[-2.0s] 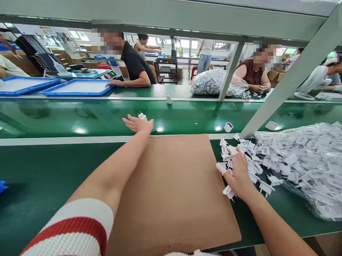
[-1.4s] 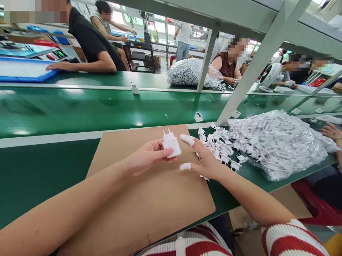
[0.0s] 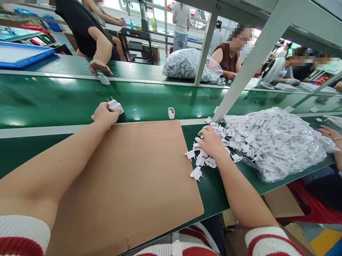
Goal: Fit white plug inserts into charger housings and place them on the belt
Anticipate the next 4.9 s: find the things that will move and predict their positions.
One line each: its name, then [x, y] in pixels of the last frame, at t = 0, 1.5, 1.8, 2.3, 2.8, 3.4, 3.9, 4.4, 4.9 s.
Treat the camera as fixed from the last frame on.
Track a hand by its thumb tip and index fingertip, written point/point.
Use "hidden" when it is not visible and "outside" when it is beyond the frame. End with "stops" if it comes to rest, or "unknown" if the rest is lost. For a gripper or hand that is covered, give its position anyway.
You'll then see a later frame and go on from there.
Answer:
white charger with plug pins: [115, 107] [77, 116] [77, 116] hidden hidden hidden hidden hidden hidden
white charger housing: [171, 112] [168, 146] [169, 156] [164, 157] [163, 157] [165, 157] [164, 159] stops
white two-pin plug insert: hidden [181, 148] [167, 152] [162, 155] [166, 155] [164, 156] [169, 157] stops
left hand: [125, 109]/[115, 105] [171, 151]/[175, 133] [174, 160]/[174, 156] [174, 160]/[173, 158] [173, 160]/[173, 158] [171, 160]/[173, 155] [168, 164]/[178, 151] [165, 159]/[176, 153] [163, 155]/[177, 155]
right hand: [200, 139]/[198, 136] [182, 150]/[184, 140] [177, 152]/[171, 147] [175, 152]/[166, 150] [179, 151]/[174, 157] [175, 158]/[170, 147] [178, 159]/[170, 152] stops

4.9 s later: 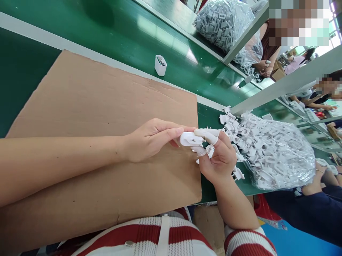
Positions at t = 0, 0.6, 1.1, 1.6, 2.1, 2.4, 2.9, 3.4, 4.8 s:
white charger housing: [189, 140] [151, 92] [84, 7] [84, 7] [84, 7] hidden hidden hidden hidden
white charger housing: [160, 65] [160, 65] [135, 43] [184, 129] [177, 135] [174, 136] [174, 135] [171, 136] hidden
white two-pin plug insert: [191, 139] [156, 91] outside outside hidden hidden hidden hidden hidden
white two-pin plug insert: hidden [209, 138] [206, 135] [199, 130] [183, 134] [178, 135] [179, 133] [176, 135] hidden
right hand: [198, 143]/[195, 133] [208, 151]/[200, 141] [205, 135]/[207, 129] [202, 130]/[199, 130] [188, 136]/[188, 130] [187, 136]/[183, 133] [187, 136]/[185, 130] [187, 135]/[182, 136] [208, 135]/[203, 129]

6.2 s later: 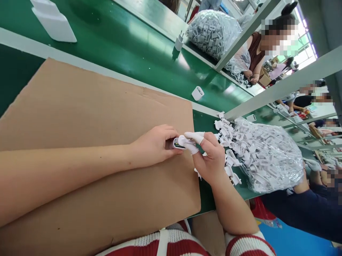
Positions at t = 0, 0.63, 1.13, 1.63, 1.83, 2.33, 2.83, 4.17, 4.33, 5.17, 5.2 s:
white charger housing: [178, 144] [178, 146] [152, 75] [131, 55] [131, 55] [131, 55] [131, 55] hidden hidden hidden hidden
white charger housing: [198, 93] [198, 93] [198, 93] [198, 93] [144, 77] [160, 138] [177, 146] [176, 146] [174, 146] [177, 147] [178, 148]
white two-pin plug insert: [184, 141] [184, 147] [157, 70] [134, 52] [122, 43] [83, 14] [83, 14] hidden hidden hidden hidden
white two-pin plug insert: hidden hidden hidden [213, 134] [207, 135] [210, 137] [197, 139] [177, 146] [179, 147] [182, 148] [184, 148]
left hand: [184, 150]/[180, 146] [185, 150]/[176, 149] [156, 79]/[144, 74] [170, 82]/[177, 67] [164, 81]/[168, 79] [184, 150]/[186, 138] [187, 157]/[183, 149] [182, 154]/[176, 154] [184, 154]/[176, 154] [182, 151]/[183, 150] [182, 153]/[182, 151]
right hand: [190, 143]/[185, 135] [187, 145]/[179, 144] [218, 153]/[205, 145] [208, 137]/[203, 128] [202, 138]/[199, 131] [203, 137]/[198, 129] [197, 141]/[198, 134] [191, 148]/[183, 151] [191, 149]/[186, 152] [192, 150]/[185, 147] [192, 150]/[185, 147]

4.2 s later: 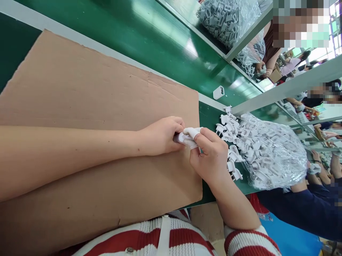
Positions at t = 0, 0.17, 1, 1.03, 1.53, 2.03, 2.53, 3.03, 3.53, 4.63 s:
white charger housing: [179, 138] [181, 140] [186, 141] [187, 142] [206, 138] [187, 42] hidden hidden hidden hidden
white charger housing: [219, 92] [219, 92] [219, 92] [219, 92] [219, 92] [219, 92] [205, 87] [189, 134] [184, 134] [199, 133]
white two-pin plug insert: [184, 137] [185, 138] [188, 139] [189, 139] [200, 131] [189, 30] hidden hidden hidden hidden
white two-pin plug insert: hidden hidden hidden hidden hidden [226, 130] [233, 132] [198, 135] [191, 134] [194, 119]
left hand: [187, 146]/[180, 145] [189, 147]/[180, 146] [188, 143]/[188, 142] [188, 145]/[187, 144] [195, 138]/[191, 131] [174, 54]/[160, 38] [195, 91]/[187, 86] [190, 139]/[186, 135] [189, 138]/[185, 135] [187, 126]/[185, 120]
right hand: [197, 141]/[189, 143] [196, 142]/[191, 145] [197, 143]/[190, 139] [197, 143]/[191, 139] [207, 136]/[207, 119] [217, 130]/[215, 123] [221, 125]/[216, 122] [200, 133]/[196, 130] [197, 132]/[193, 130] [202, 133]/[207, 117]

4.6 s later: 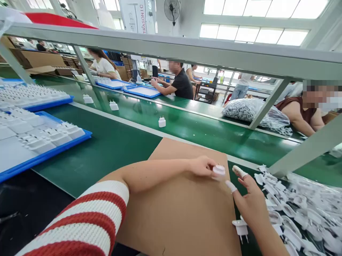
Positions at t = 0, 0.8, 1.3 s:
white charger housing: [218, 174] [174, 124] [174, 124]
white two-pin plug insert: [219, 169] [185, 134] [171, 121]
left hand: [218, 176]/[218, 172] [191, 132]/[188, 121] [192, 134]/[190, 125]
right hand: [233, 185]/[234, 170] [239, 176]/[231, 168] [296, 251]/[301, 243]

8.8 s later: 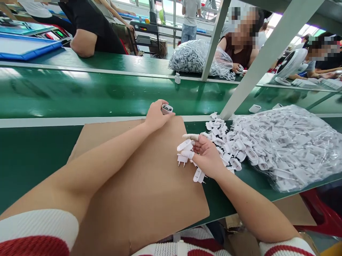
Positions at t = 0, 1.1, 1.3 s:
white charger housing: [167, 110] [154, 150] [151, 151]
white two-pin plug insert: [184, 146] [157, 147] [155, 149]
left hand: [173, 114]/[167, 107] [162, 156]/[165, 152] [162, 156]/[162, 156]
right hand: [182, 154]/[183, 139] [162, 147]/[160, 147] [162, 148]/[162, 153]

